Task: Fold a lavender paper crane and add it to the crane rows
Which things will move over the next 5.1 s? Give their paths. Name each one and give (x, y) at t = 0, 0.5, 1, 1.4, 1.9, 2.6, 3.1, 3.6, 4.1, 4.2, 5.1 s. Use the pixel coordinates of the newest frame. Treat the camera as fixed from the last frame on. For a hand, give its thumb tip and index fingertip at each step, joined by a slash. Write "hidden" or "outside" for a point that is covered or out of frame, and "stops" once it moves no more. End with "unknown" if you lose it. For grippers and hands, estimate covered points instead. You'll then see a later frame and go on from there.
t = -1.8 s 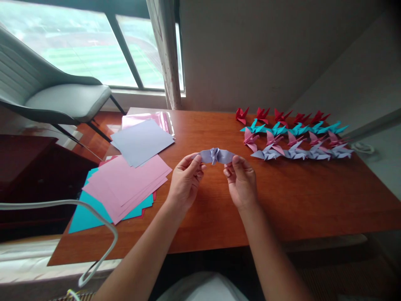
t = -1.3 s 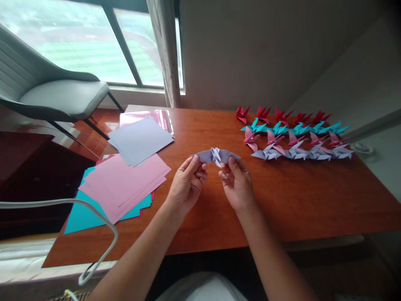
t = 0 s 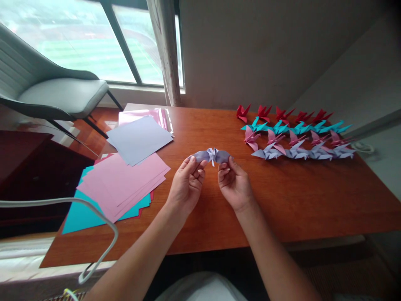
lavender paper crane: (212, 156) (215, 162) (216, 164) (217, 169) (216, 170) (220, 171) (219, 177) (223, 186) (225, 184) (226, 184) (224, 173)
left hand: (198, 158)/(193, 159) (200, 159)/(198, 159) (199, 156)/(197, 163) (197, 159)/(195, 163) (196, 159)/(195, 163) (214, 170)/(212, 175) (220, 182)/(213, 187) (218, 187)/(212, 196) (216, 189)/(212, 201) (218, 190)/(214, 202) (217, 175)/(214, 187)
right hand: (227, 157)/(230, 159) (231, 156)/(230, 161) (233, 156)/(232, 160) (233, 163)/(237, 169) (232, 164)/(238, 171) (230, 165)/(232, 158) (224, 175)/(222, 179) (237, 181)/(234, 190) (245, 181)/(239, 191) (245, 180)/(239, 192) (238, 168)/(235, 176)

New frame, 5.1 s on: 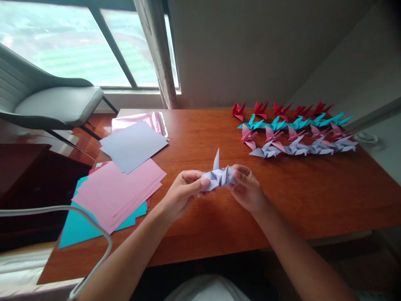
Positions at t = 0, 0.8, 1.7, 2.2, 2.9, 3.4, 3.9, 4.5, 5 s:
lavender paper crane: (219, 177) (223, 191) (222, 186) (222, 197) (223, 198) (221, 196) (221, 195) (213, 171) (214, 171)
left hand: (211, 181)/(210, 192) (212, 193)/(208, 204) (210, 189)/(205, 200) (205, 211)/(209, 218) (201, 215)/(205, 219) (194, 207)/(197, 211) (193, 201)/(192, 218) (203, 174)/(199, 184) (196, 169)/(195, 170)
right hand: (233, 171)/(231, 179) (235, 182)/(237, 193) (240, 180)/(239, 190) (245, 186)/(244, 200) (248, 198)/(246, 206) (254, 188)/(250, 200) (254, 191)/(249, 200) (230, 167)/(227, 171) (236, 159)/(233, 160)

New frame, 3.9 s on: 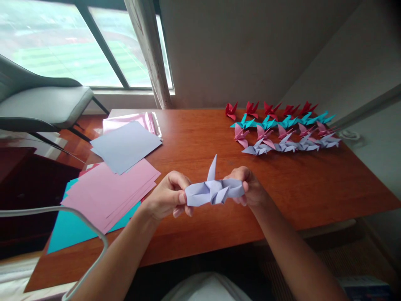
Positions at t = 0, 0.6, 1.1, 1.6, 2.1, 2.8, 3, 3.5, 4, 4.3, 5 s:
lavender paper crane: (214, 191) (207, 169) (208, 169) (211, 173) (218, 176) (212, 172) (216, 176) (211, 172) (209, 173) (216, 175) (206, 175)
left hand: (186, 197)/(186, 215) (197, 172)/(193, 182) (190, 168)/(190, 169) (203, 177)/(203, 172) (204, 180)/(206, 171) (199, 176)/(200, 165) (201, 182)/(204, 168) (195, 173)/(197, 165) (196, 171)/(197, 167) (198, 176)/(200, 168) (196, 171)/(198, 170)
right hand: (245, 185)/(241, 195) (223, 165)/(220, 169) (229, 157)/(226, 159) (219, 166)/(217, 164) (231, 163)/(227, 162) (227, 162)/(225, 163) (235, 162)/(231, 162) (228, 164)/(226, 163) (227, 161)/(226, 164) (241, 162)/(233, 163) (221, 168)/(218, 166)

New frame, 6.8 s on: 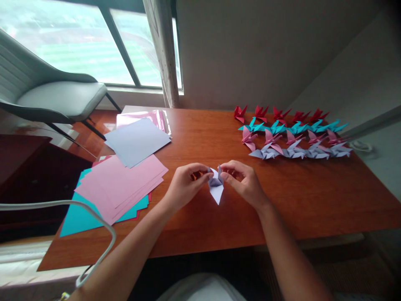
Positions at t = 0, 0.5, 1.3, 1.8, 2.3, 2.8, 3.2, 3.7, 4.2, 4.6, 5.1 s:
lavender paper crane: (216, 184) (216, 184) (216, 187) (216, 187) (214, 183) (215, 180) (213, 176) (211, 172) (211, 172) (212, 172) (214, 179)

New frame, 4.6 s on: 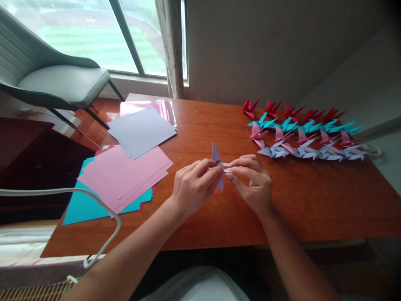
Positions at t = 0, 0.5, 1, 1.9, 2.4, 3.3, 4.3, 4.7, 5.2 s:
lavender paper crane: (220, 167) (222, 175) (224, 183) (225, 186) (225, 189) (226, 200) (226, 198) (225, 196) (224, 185)
left hand: (220, 174)/(223, 172) (219, 171)/(224, 170) (225, 173)/(223, 176) (228, 176)/(223, 180) (228, 179)/(224, 181) (234, 190)/(226, 193) (232, 187)/(224, 190) (231, 186)/(224, 187) (228, 176)/(222, 179)
right hand: (228, 174)/(226, 174) (228, 173)/(227, 168) (233, 168)/(230, 168) (236, 176)/(233, 175) (235, 181)/(233, 180) (232, 185)/(231, 184) (235, 181)/(233, 181) (241, 177)/(235, 181) (234, 173)/(233, 171)

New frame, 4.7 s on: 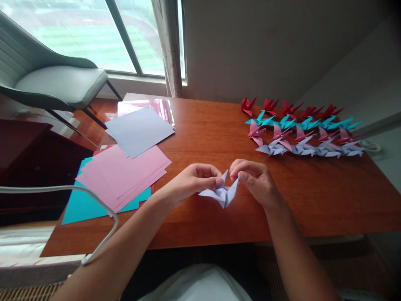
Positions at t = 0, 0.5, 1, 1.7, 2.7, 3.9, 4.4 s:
lavender paper crane: (223, 193) (222, 183) (223, 174) (231, 179) (224, 182) (224, 170) (226, 174)
left hand: (228, 183)/(222, 184) (226, 173)/(220, 176) (212, 157)/(210, 160) (226, 181)/(224, 180) (218, 171)/(217, 176) (223, 177)/(225, 171) (222, 175)/(225, 173)
right hand: (239, 174)/(233, 179) (232, 170)/(231, 168) (233, 164)/(232, 163) (227, 168)/(224, 166) (227, 171)/(224, 169) (228, 168)/(229, 169) (230, 168)/(233, 169)

